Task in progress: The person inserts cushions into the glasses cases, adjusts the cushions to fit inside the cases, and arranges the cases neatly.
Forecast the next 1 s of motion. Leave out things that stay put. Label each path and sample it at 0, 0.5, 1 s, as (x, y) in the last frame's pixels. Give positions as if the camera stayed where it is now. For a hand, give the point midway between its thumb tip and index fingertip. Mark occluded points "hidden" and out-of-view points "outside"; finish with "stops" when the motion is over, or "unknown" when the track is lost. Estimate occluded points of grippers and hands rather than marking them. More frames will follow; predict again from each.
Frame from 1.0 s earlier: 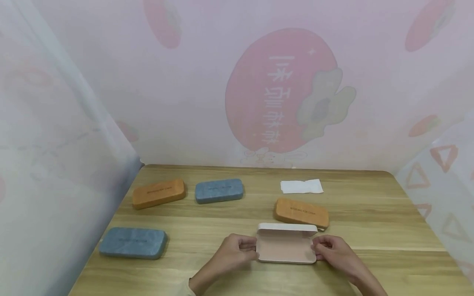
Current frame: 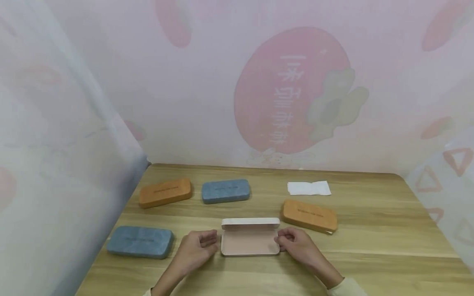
left hand: (210, 237) (206, 218) (216, 203)

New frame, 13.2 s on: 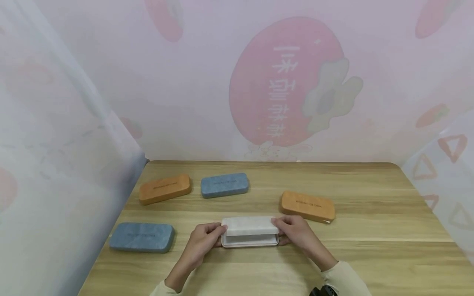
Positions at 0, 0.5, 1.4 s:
white glasses case: (250, 232) (250, 234) (226, 222)
left hand: (218, 224) (216, 230) (195, 217)
right hand: (263, 221) (264, 223) (240, 213)

